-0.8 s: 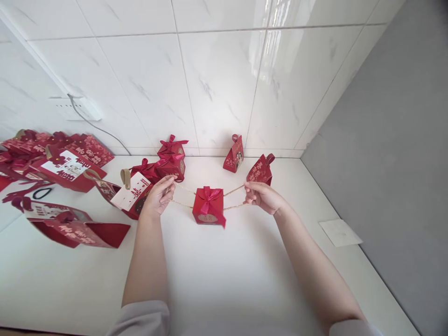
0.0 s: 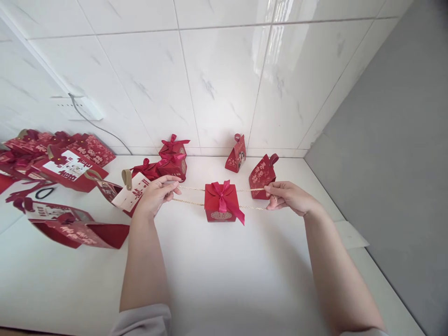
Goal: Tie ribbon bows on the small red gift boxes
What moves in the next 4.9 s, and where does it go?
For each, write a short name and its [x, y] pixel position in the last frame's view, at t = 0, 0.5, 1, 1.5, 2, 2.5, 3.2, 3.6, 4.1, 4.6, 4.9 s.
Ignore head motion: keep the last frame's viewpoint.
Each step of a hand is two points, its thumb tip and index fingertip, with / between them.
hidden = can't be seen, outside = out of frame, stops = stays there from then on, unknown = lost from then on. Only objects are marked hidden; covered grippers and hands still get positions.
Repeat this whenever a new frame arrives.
red gift box with gold rope handles: [221, 202] [217, 211] [214, 215] [215, 216] [225, 221] [221, 222] [223, 222] [224, 221] [224, 219] stops
left hand: [180, 184]/[181, 181] [204, 211]/[208, 199] [206, 215]/[205, 208] [202, 210]/[200, 213] [218, 212]/[212, 216] [216, 209]/[211, 215] [215, 214]/[206, 215] [215, 214]/[209, 218] [216, 208]/[210, 217] [217, 205]/[212, 214] [217, 204]/[212, 214]
right hand: [264, 188]/[268, 197] [238, 197]/[233, 193] [237, 203]/[236, 207] [241, 221]/[244, 224] [231, 208]/[230, 208] [226, 220]/[223, 219] [227, 217]/[225, 216] [233, 210]/[237, 216] [236, 205]/[238, 210] [226, 216]/[227, 217] [228, 213]/[226, 217]

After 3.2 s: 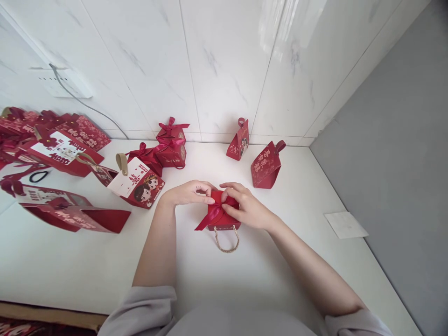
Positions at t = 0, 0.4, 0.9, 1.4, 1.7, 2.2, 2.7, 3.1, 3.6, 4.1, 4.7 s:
left hand: [215, 202]/[206, 202] [215, 202]/[208, 206] [216, 196]/[210, 205] [217, 193]/[212, 202] [217, 192]/[211, 202] [218, 192]/[210, 201] [216, 196]/[206, 201] [216, 199]/[206, 202] [215, 200]/[205, 202] [215, 197]/[207, 203] [216, 196]/[207, 203]
right hand: [228, 205]/[225, 205] [234, 199]/[238, 204] [237, 194]/[239, 199] [226, 204]/[227, 205] [229, 201]/[226, 205] [238, 211]/[240, 214] [233, 204]/[238, 208] [231, 204]/[233, 207] [231, 200]/[233, 207] [234, 201]/[243, 209] [232, 198]/[235, 203]

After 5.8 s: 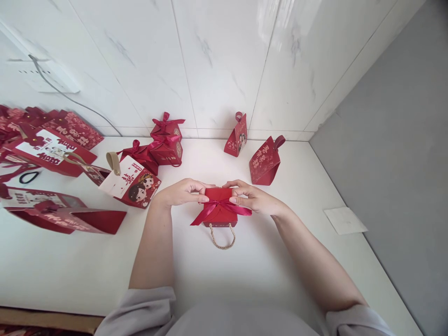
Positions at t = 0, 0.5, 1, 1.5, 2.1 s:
left hand: [210, 201]/[200, 203] [214, 193]/[206, 202] [219, 201]/[217, 202] [220, 203]/[218, 204] [209, 196]/[206, 187]
right hand: [231, 199]/[234, 208] [233, 197]/[234, 205] [236, 208]/[248, 223] [236, 224]/[242, 235] [250, 216]/[244, 221]

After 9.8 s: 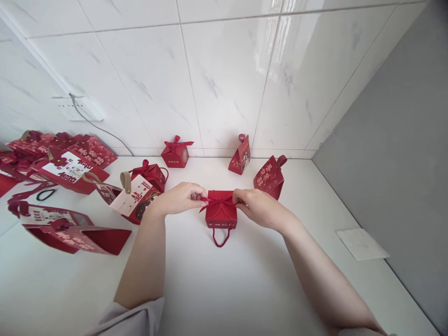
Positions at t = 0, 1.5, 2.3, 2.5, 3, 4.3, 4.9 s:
red gift box with red cord handles: [221, 209] [223, 209] [223, 209] [223, 209] [223, 209] [232, 229] [234, 227]
left hand: [209, 204]/[205, 207] [254, 242]/[263, 227] [273, 285]/[285, 270] [266, 282]/[275, 288] [218, 197]/[219, 188] [217, 213]/[215, 218] [223, 224]/[208, 232]
right hand: [242, 203]/[240, 208] [255, 236]/[284, 284] [255, 288]/[264, 275] [251, 297]/[259, 275] unknown

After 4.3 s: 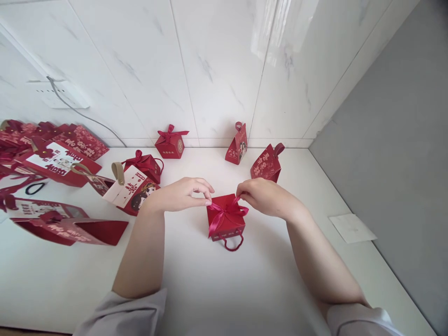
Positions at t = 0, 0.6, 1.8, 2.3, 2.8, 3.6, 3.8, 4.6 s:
red gift box with red cord handles: [225, 217] [228, 215] [228, 210] [226, 209] [225, 207] [222, 201] [221, 200] [218, 197]
left hand: [212, 202]/[210, 207] [219, 213]/[203, 221] [214, 209]/[209, 217] [217, 215]/[212, 227] [215, 219]/[208, 229] [214, 212]/[208, 221] [215, 211]/[208, 222] [211, 207]/[205, 221]
right hand: [246, 193]/[242, 201] [242, 200]/[244, 202] [235, 187]/[243, 201] [237, 196]/[239, 200] [237, 190]/[238, 191] [240, 191]/[227, 177] [239, 192]/[227, 177] [232, 200]/[219, 182]

